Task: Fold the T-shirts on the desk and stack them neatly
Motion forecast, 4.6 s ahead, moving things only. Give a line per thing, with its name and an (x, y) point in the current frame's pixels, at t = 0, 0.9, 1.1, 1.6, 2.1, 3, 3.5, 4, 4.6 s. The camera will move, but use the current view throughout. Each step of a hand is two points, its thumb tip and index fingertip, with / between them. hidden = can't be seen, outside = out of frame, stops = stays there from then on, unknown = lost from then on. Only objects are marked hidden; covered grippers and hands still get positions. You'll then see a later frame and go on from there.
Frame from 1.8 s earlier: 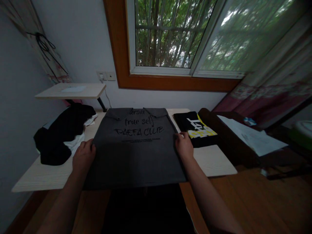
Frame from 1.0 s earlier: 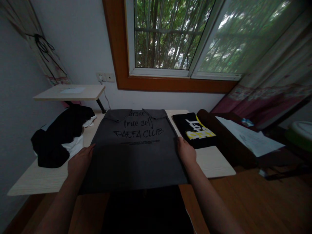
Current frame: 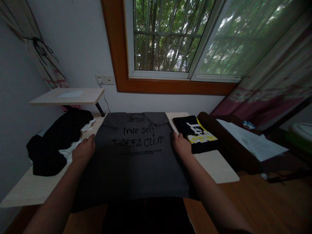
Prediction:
dark gray printed T-shirt: (135, 152) (136, 152) (136, 152) (136, 153) (136, 155) (136, 157) (135, 157) (136, 158) (137, 158)
left hand: (95, 142)/(94, 136) (95, 145)/(94, 140) (94, 148)/(93, 143) (93, 153)/(91, 148) (90, 161)/(88, 153) (90, 156)/(94, 148) (93, 152)/(93, 144) unknown
right hand: (176, 138)/(175, 133) (177, 143)/(176, 138) (178, 144)/(178, 139) (180, 147)/(179, 142) (184, 153)/(182, 145) (182, 149)/(178, 143) (179, 145)/(177, 138) (183, 151)/(181, 141) (175, 143)/(172, 136)

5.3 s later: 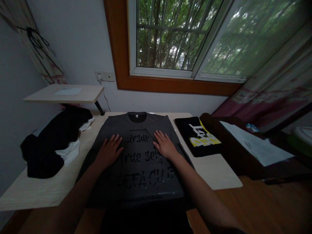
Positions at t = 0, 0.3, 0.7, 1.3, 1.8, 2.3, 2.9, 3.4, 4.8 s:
dark gray printed T-shirt: (138, 161) (138, 162) (138, 162) (138, 162) (138, 161) (137, 161) (133, 160) (120, 162) (148, 161)
left hand: (122, 149)/(122, 139) (119, 156)/(120, 144) (117, 161)/(120, 149) (118, 161)/(121, 149) (117, 160)/(121, 149) (97, 147)/(100, 142) (100, 143)/(103, 138) (101, 145)/(105, 141) (125, 145)/(130, 141)

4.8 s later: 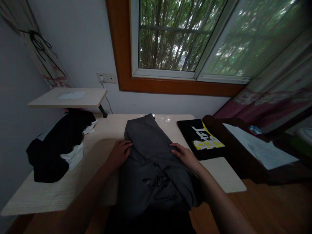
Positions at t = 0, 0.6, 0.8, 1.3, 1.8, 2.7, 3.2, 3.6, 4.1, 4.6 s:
left hand: (129, 149)/(133, 145) (128, 145)/(130, 142) (132, 136)/(131, 129) (136, 127)/(130, 118) (135, 122)/(129, 117) (133, 122)/(129, 116) (134, 143)/(130, 130) (131, 143)/(127, 131) stops
right hand: (172, 151)/(169, 145) (162, 155)/(163, 153) (151, 164)/(153, 156) (150, 155)/(150, 152) (147, 162)/(146, 154) (146, 173)/(143, 175) (142, 126)/(137, 120) (136, 126)/(137, 118) (151, 119)/(149, 118) (143, 119)/(137, 116)

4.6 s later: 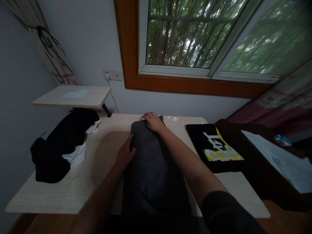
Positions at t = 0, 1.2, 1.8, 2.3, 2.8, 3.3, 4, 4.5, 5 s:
left hand: (133, 147)/(133, 134) (135, 153)/(132, 138) (134, 154)/(134, 142) (133, 147)/(134, 141) (137, 122)/(135, 118) (135, 122)/(133, 121) (141, 130)/(143, 124) (134, 134)/(132, 125) (134, 144)/(131, 132)
right hand: (148, 121)/(142, 117) (139, 121)/(137, 115) (136, 120)/(136, 112) (161, 120)/(159, 116) (161, 121)/(161, 118) (163, 116)/(162, 115) (152, 126)/(152, 121) (164, 138)/(164, 131) (170, 151)/(168, 143)

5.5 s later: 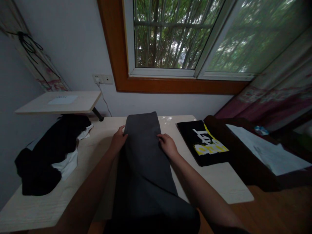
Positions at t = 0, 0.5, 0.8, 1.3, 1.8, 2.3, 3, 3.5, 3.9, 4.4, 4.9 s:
left hand: (127, 134)/(124, 126) (126, 127)/(123, 121) (126, 132)/(128, 129) (125, 129)/(129, 129) (128, 122)/(130, 122) (126, 128)/(130, 128) (126, 129)/(127, 124) (127, 161)/(124, 143) (117, 185)/(120, 160) (147, 171)/(154, 157) (139, 165)/(145, 162)
right hand: (160, 139)/(156, 136) (158, 132)/(155, 127) (160, 144)/(157, 140) (160, 142)/(156, 141) (157, 137)/(155, 133) (160, 147)/(156, 145) (160, 140)/(158, 137) (173, 172)/(169, 151) (173, 178)/(170, 155) (170, 168)/(169, 158) (167, 186)/(163, 168)

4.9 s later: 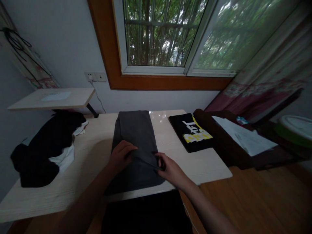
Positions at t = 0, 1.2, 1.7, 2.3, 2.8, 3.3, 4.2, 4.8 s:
left hand: (133, 152)/(139, 149) (109, 191)/(111, 194) (111, 175)/(113, 172) (116, 158)/(115, 146) (113, 169)/(115, 156) (110, 181)/(115, 175) (118, 139)/(114, 131) (114, 142)/(114, 137)
right hand: (159, 169)/(155, 154) (166, 187)/(160, 188) (161, 186)/(157, 173) (155, 157)/(154, 147) (158, 168)/(153, 157) (160, 172)/(155, 164) (147, 156)/(144, 149) (146, 162)/(144, 150)

